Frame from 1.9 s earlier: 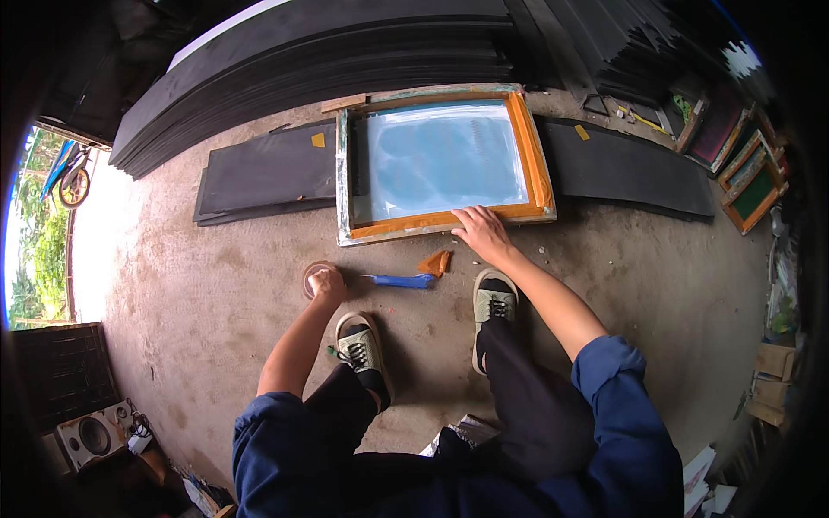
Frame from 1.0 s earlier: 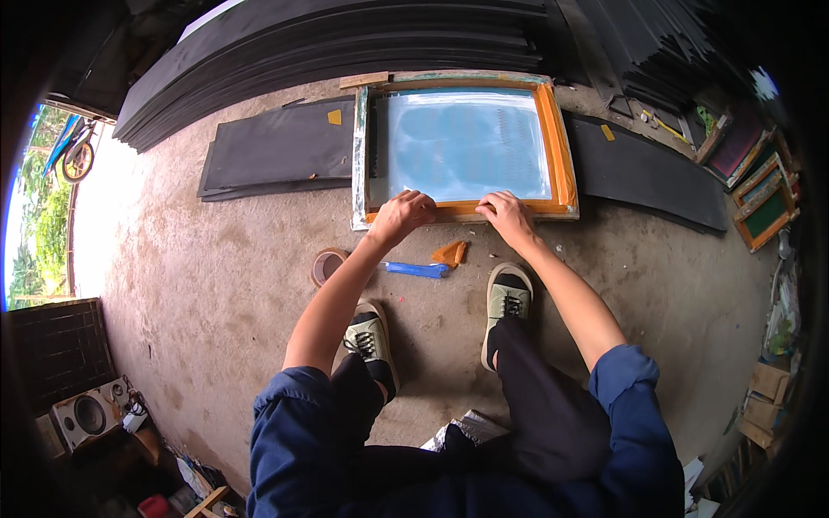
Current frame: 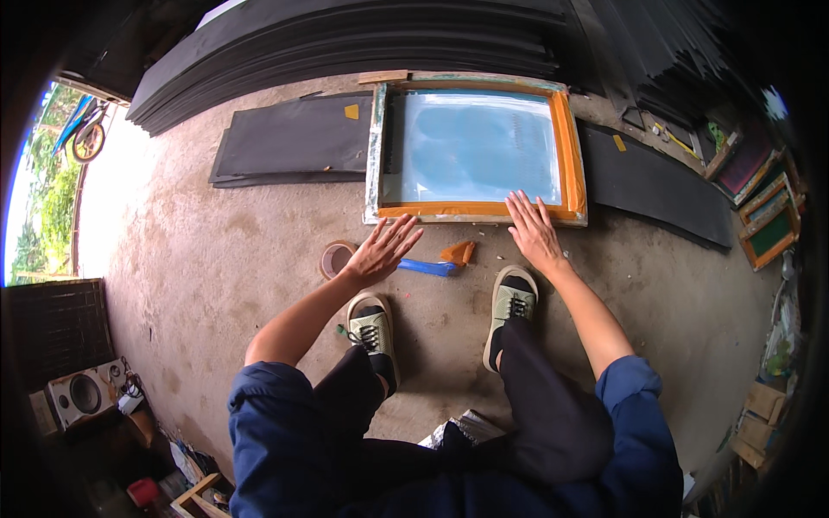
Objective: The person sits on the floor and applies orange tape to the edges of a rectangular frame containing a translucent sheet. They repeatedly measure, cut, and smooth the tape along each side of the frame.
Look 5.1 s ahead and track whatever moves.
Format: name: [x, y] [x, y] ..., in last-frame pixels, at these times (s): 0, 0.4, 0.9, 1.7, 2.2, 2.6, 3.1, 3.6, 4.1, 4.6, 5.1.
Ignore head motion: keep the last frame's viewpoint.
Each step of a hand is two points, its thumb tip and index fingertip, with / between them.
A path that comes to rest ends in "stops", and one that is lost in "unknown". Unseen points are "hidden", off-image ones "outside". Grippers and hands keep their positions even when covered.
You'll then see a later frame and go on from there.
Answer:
roll of orange-brown tape: [338, 260] [338, 260] [337, 242] [482, 308] [467, 267] [372, 263] [385, 221] [388, 219] [390, 221] [329, 228] [336, 233]
left hand: [398, 259]/[417, 228] [362, 286]/[348, 266] [338, 285]/[341, 269] [431, 345]/[444, 341] [449, 266]/[435, 248] [382, 244]/[370, 244] [407, 198]/[386, 201] [413, 197]/[388, 201] [406, 196]/[388, 203] [348, 211]/[325, 219] [356, 216]/[336, 220]
right hand: [511, 228]/[507, 197] [424, 244]/[412, 234] [402, 205]/[395, 189] [575, 327]/[589, 306] [641, 173]/[638, 177] [578, 224]/[577, 227] [571, 222]/[570, 227] [571, 218]/[571, 224] [569, 216]/[571, 225] [577, 216]/[579, 221] [578, 216]/[580, 221]

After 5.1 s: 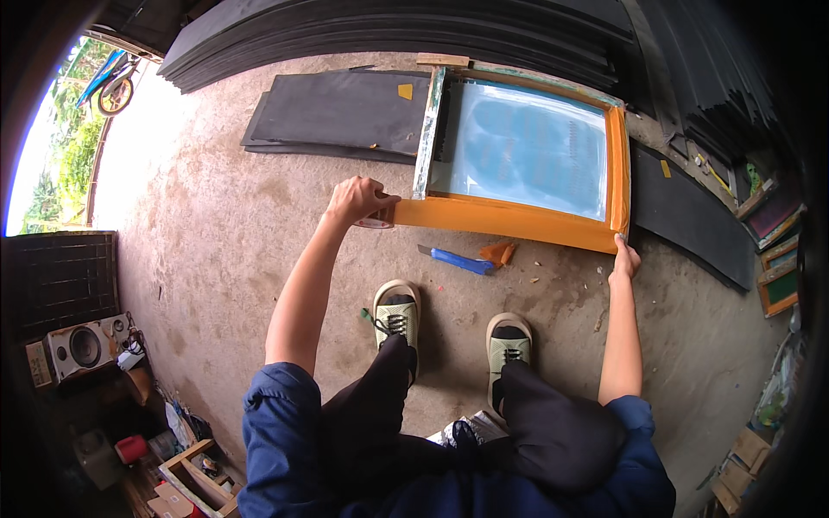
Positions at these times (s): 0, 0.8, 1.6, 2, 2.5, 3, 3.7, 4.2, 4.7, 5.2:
roll of orange-brown tape: [376, 214] [376, 212] [378, 215] [380, 215] [389, 214] [390, 214] [389, 214] [387, 213] [380, 219] [343, 234]
blue utility knife: [459, 260] [459, 260] [459, 260] [459, 260] [444, 255] [435, 233] [429, 236] [443, 193] [439, 188] [428, 271]
left hand: [399, 199]/[377, 200] [396, 202]/[373, 201] [400, 201]/[377, 201] [402, 201]/[381, 199] [411, 201]/[388, 199] [414, 201]/[387, 201] [415, 202]/[387, 200] [412, 201]/[390, 200] [402, 196]/[391, 198] [360, 252]/[351, 240]
right hand: [616, 232]/[616, 237] [611, 233]/[612, 242] [614, 234]/[613, 247] [561, 227]/[575, 225] [457, 262]/[453, 247] [430, 236]/[442, 234] [426, 245]/[438, 245] [439, 204]/[454, 198] [435, 205]/[452, 191] [435, 281]/[440, 267]

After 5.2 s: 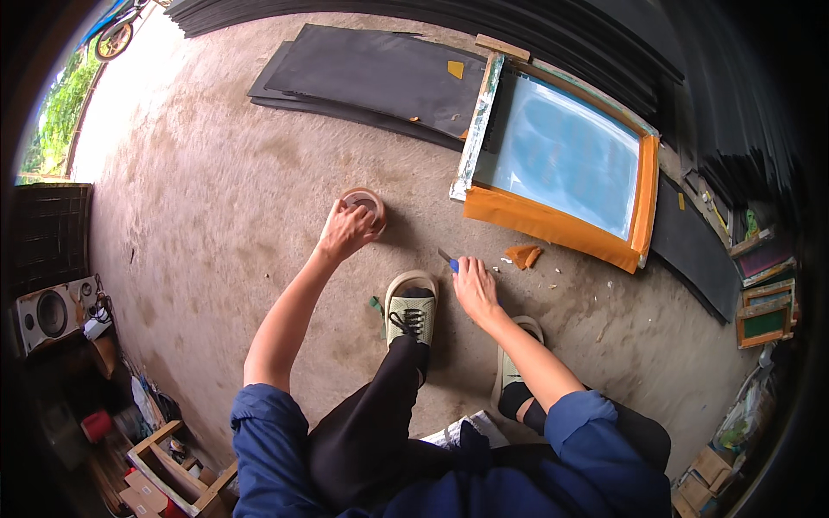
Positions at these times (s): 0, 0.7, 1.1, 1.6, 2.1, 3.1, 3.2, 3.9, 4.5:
blue utility knife: [455, 264] [507, 298] stops
left hand: [376, 232]/[368, 218] [512, 234]/[522, 194] [481, 226]/[476, 185] [482, 228]/[479, 188] [442, 202]/[430, 197] [450, 206]/[446, 205] [449, 206]/[446, 205] [452, 205]/[449, 209] [585, 274]/[600, 241]
right hand: [454, 274]/[462, 259] [529, 235]/[535, 202] [604, 258]/[629, 238] [603, 259]/[620, 240] [629, 267]/[622, 265] [620, 264]/[619, 265] [619, 264]/[619, 265] [622, 263]/[624, 268] [619, 266]/[639, 248]

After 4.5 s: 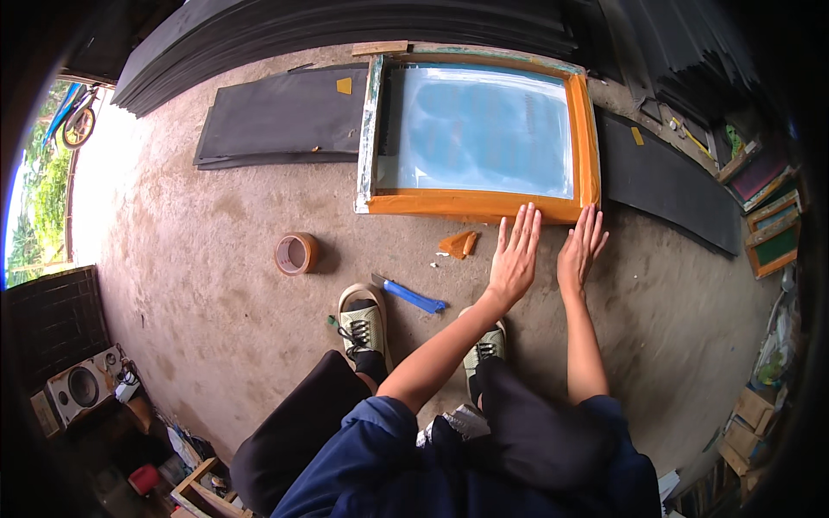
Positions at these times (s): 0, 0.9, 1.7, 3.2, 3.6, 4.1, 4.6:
right hand: [574, 230]/[590, 205] [437, 236]/[423, 203] [506, 229]/[492, 192] [569, 233]/[562, 224] [582, 230]/[575, 227] [579, 226]/[577, 228] [595, 247]/[597, 245]

